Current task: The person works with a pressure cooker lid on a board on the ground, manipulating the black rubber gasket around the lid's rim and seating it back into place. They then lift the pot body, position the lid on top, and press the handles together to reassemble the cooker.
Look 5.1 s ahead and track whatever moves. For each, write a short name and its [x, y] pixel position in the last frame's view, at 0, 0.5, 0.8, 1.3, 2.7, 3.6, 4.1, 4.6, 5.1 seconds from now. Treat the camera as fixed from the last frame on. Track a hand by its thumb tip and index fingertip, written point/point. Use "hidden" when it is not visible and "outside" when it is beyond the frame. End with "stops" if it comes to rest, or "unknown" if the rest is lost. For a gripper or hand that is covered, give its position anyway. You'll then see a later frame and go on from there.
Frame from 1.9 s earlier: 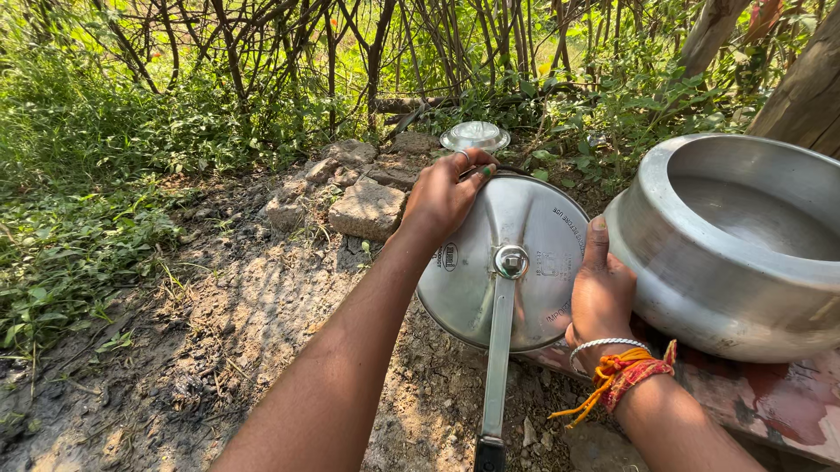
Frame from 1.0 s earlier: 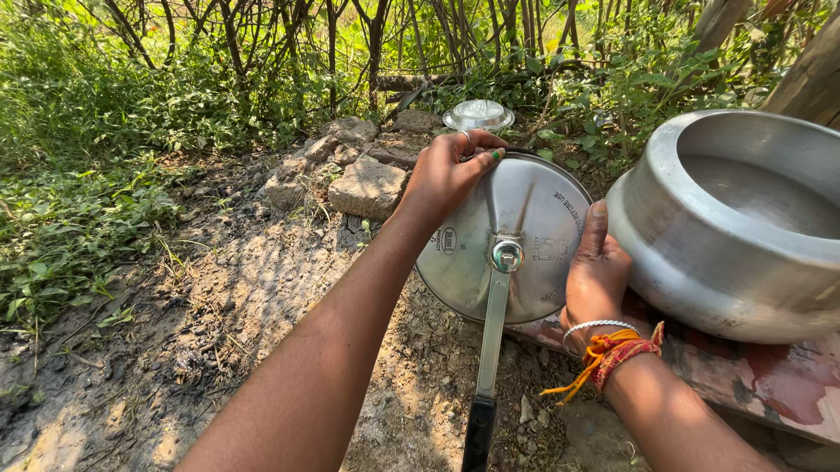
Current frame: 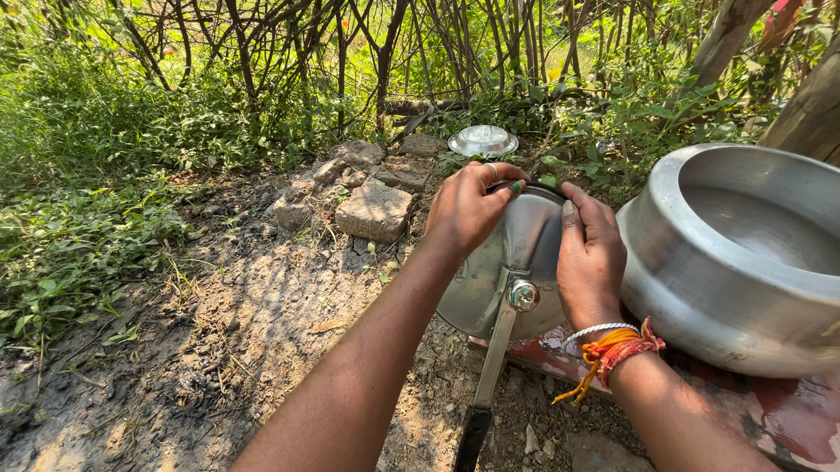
left hand: [509, 191]/[520, 174] [510, 189]/[517, 175] [511, 193]/[519, 176] [505, 189]/[514, 175] [493, 189]/[490, 186] [456, 232]/[457, 210] [443, 236]/[451, 217] [445, 238]/[445, 225] [460, 217]/[465, 225]
right hand: [568, 207]/[567, 188] [563, 200]/[563, 191] [562, 198]/[566, 196] [560, 207]/[572, 212] [554, 212]/[562, 208] [536, 233]/[581, 214] [532, 236]/[579, 215] [533, 238]/[577, 216] [539, 239]/[579, 215]

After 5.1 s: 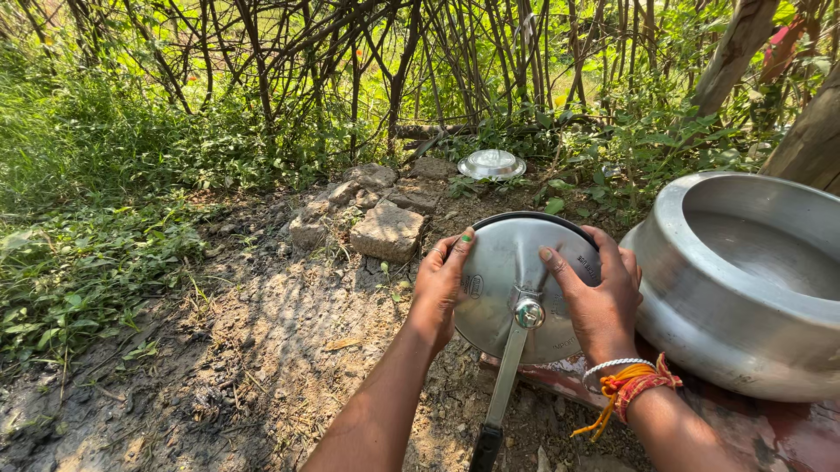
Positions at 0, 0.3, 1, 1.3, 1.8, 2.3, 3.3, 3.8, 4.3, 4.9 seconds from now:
steel pressure cooker lid with black handle: [525, 294] [528, 292] [518, 269] [526, 266] [534, 277] [539, 279] [525, 273] [538, 274] [530, 277] [506, 262]
black rubber gasket ring: [526, 287] [530, 284] [517, 265] [524, 263] [532, 274] [538, 275] [530, 270] [538, 274] [531, 279] [506, 261]
left hand: [468, 236]/[473, 243] [468, 236]/[466, 236] [448, 220]/[449, 224] [461, 228]/[454, 209] [483, 233]/[473, 207] [485, 234]/[475, 208] [449, 240]/[452, 226] [454, 250]/[456, 241] [450, 246]/[459, 247] [423, 236]/[432, 235]
right hand: [543, 257]/[581, 234] [582, 254]/[599, 254] [579, 273]/[593, 258] [585, 271]/[599, 255] [550, 255]/[615, 258] [562, 247]/[618, 262] [552, 243]/[599, 254] [570, 244]/[595, 252] [562, 251]/[598, 265] [589, 260]/[584, 252]

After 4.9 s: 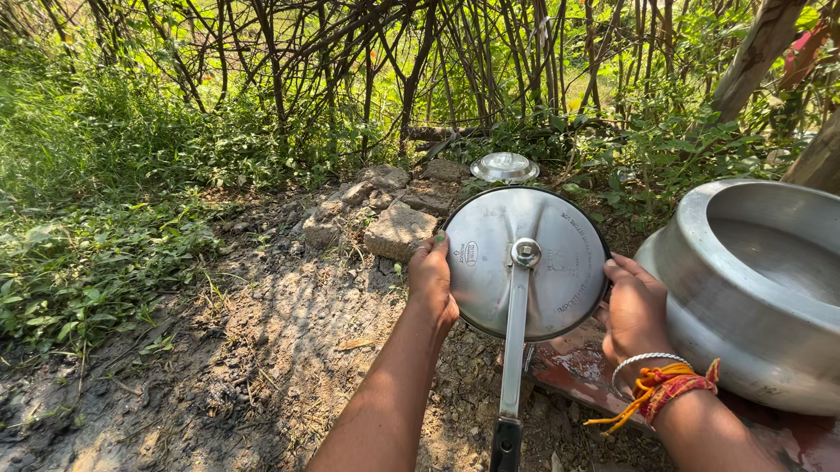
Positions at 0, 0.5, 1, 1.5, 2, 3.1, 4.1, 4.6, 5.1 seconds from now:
steel pressure cooker lid with black handle: [525, 265] [510, 250] [529, 253] [531, 249] [529, 243] [556, 260] [561, 257] [544, 243] [544, 245]
black rubber gasket ring: [525, 264] [512, 247] [526, 252] [531, 248] [526, 241] [553, 258] [556, 256] [538, 240] [540, 244]
left hand: [440, 236]/[449, 235] [426, 225]/[439, 225] [444, 236]/[451, 231] [443, 236]/[450, 234] [440, 232]/[448, 230] [468, 223]/[473, 218] [475, 203]/[487, 205] [462, 198]/[471, 195] [459, 209]/[469, 207]
right hand: [611, 265]/[606, 256] [584, 276]/[580, 261] [605, 285]/[608, 286] [597, 293]/[593, 276] [596, 291]/[596, 290] [642, 271]/[627, 268] [617, 268]/[578, 277] [530, 294]/[551, 299] [545, 287]/[558, 286]

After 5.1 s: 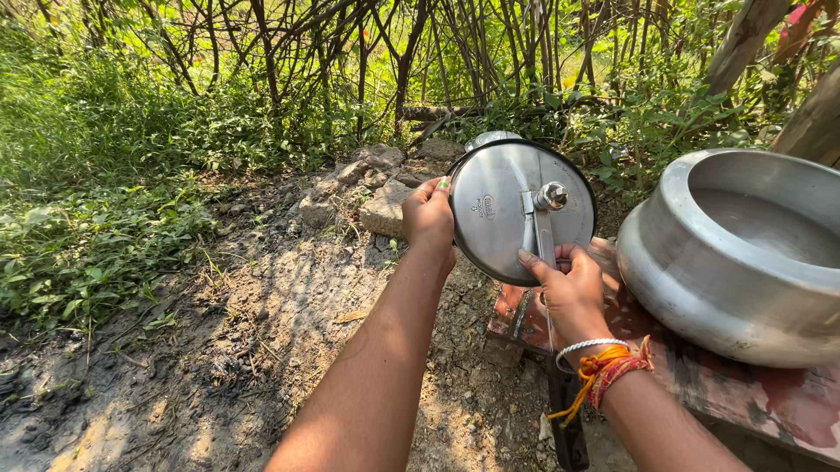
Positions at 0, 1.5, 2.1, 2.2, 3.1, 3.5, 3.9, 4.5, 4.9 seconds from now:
steel pressure cooker lid with black handle: [525, 215] [531, 206] [516, 203] [517, 204] [515, 206] [501, 208] [496, 228] [498, 217] [508, 199]
black rubber gasket ring: [521, 214] [492, 174] [494, 192] [489, 184] [503, 177] [479, 169] [488, 186] [471, 196] [477, 206]
left hand: [444, 183]/[454, 181] [479, 67]/[460, 82] [426, 141]/[434, 141] [429, 128]/[435, 129] [424, 134]/[430, 125] [424, 102]/[430, 90] [451, 124]/[442, 110] [428, 116]/[431, 107] [459, 155]/[454, 145]
right hand: [524, 253]/[538, 253] [522, 247]/[536, 246] [508, 246]/[524, 249] [510, 243]/[523, 243] [515, 250]/[522, 244] [502, 259]/[505, 236] [511, 253]/[511, 241] [516, 249]/[518, 239] [523, 242]/[528, 229]

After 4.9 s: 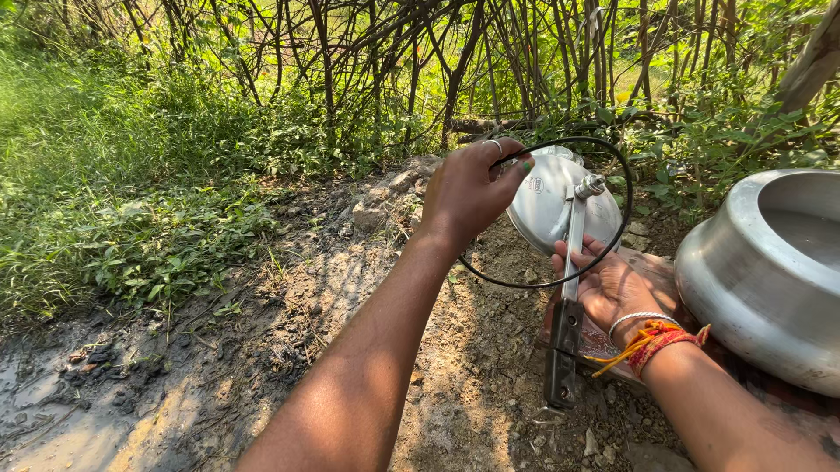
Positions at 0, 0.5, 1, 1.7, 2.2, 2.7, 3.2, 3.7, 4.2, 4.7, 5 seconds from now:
steel pressure cooker lid with black handle: [564, 210] [564, 228] [555, 221] [554, 222] [541, 201] [541, 196] [554, 177] [564, 172] [569, 175] [585, 175] [557, 171]
black rubber gasket ring: [541, 212] [526, 225] [538, 197] [401, 230] [457, 278] [513, 286] [465, 275] [481, 299] [491, 299] [537, 337] [502, 293]
left hand: [527, 163]/[521, 153] [496, 167]/[503, 154] [521, 141]/[519, 141] [471, 207]/[467, 203] [499, 217]/[467, 224] [511, 204]/[505, 200] [493, 224]/[474, 199] [528, 269]/[529, 258] [537, 296]/[540, 287] [563, 289]/[574, 285] [548, 244]/[549, 233]
right hand: [578, 253]/[584, 241] [574, 246]/[573, 237] [562, 245]/[555, 224] [558, 271]/[562, 238] [556, 271]/[553, 224] [578, 253]/[566, 257] [584, 241]/[570, 251] [576, 216]/[563, 217] [568, 210]/[557, 214] [568, 210]/[554, 216] [559, 213]/[545, 210]

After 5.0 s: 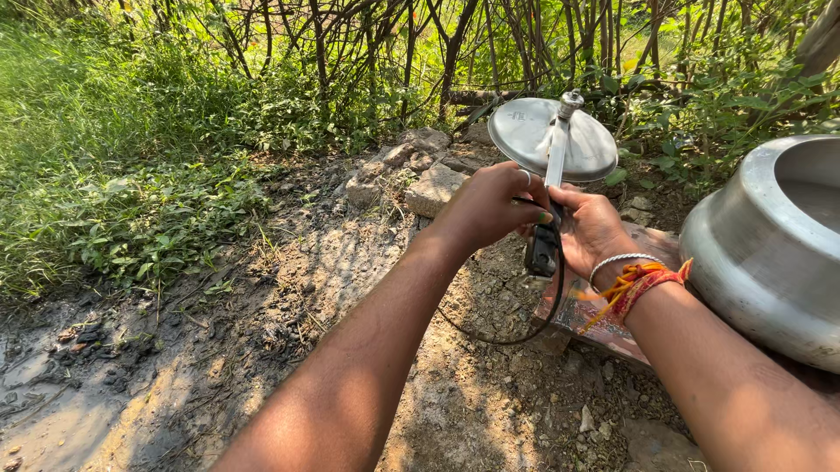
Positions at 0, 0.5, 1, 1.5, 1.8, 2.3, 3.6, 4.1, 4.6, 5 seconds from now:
steel pressure cooker lid with black handle: [554, 143] [525, 139] [491, 116] [468, 129] [472, 126] [471, 109] [541, 154] [535, 165] [547, 214] [547, 219]
black rubber gasket ring: [496, 271] [495, 257] [529, 263] [546, 270] [531, 270] [511, 249] [521, 218] [525, 196] [538, 225] [541, 227]
left hand: [543, 219]/[544, 208] [505, 178]/[502, 172] [510, 168]/[509, 166] [509, 178]/[511, 178] [509, 179]/[511, 177] [501, 166]/[502, 158] [478, 162]/[477, 146] [502, 141]/[446, 110] [532, 181]/[479, 157] [525, 189]/[478, 159]
right hand: [556, 188]/[542, 185] [540, 210]/[522, 198] [535, 223]/[514, 200] [575, 179]/[506, 207] [560, 247]/[505, 215] [539, 256]/[540, 272] [597, 187]/[578, 177] [591, 196]/[564, 193] [603, 208]/[620, 195] [601, 233]/[607, 209]

